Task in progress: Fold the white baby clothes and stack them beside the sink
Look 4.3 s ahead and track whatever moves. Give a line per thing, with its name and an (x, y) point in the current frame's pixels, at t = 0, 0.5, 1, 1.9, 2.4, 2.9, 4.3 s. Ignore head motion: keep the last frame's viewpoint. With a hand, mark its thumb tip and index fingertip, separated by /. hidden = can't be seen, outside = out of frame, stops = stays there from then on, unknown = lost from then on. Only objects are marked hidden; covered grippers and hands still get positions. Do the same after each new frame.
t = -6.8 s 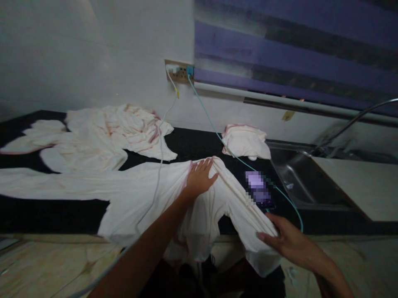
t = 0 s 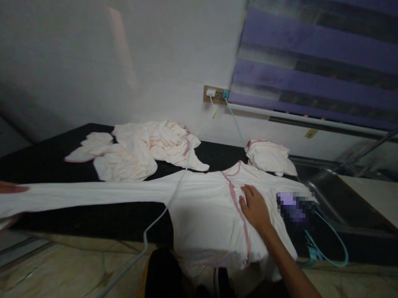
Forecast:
white long-sleeved baby shirt with pink trim: (221, 214) (222, 213) (222, 213) (224, 210) (223, 210) (223, 208) (224, 205)
crumpled white baby garment: (168, 142) (168, 142) (168, 142) (173, 141) (174, 141) (174, 140) (177, 140)

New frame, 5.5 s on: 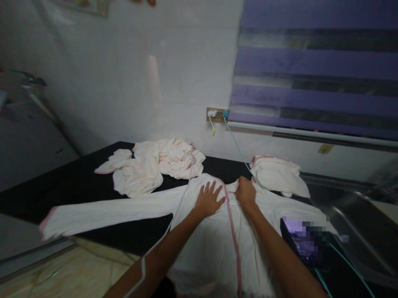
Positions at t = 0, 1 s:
right hand: (242, 187)/(240, 183) (230, 190)/(227, 177)

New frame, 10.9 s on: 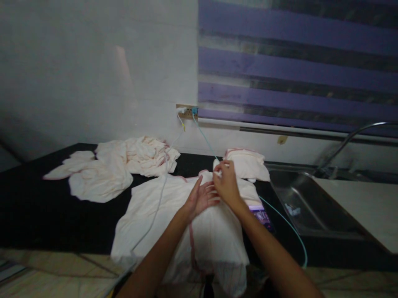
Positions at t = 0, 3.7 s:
left hand: (205, 178)/(215, 186) (169, 199)/(168, 190)

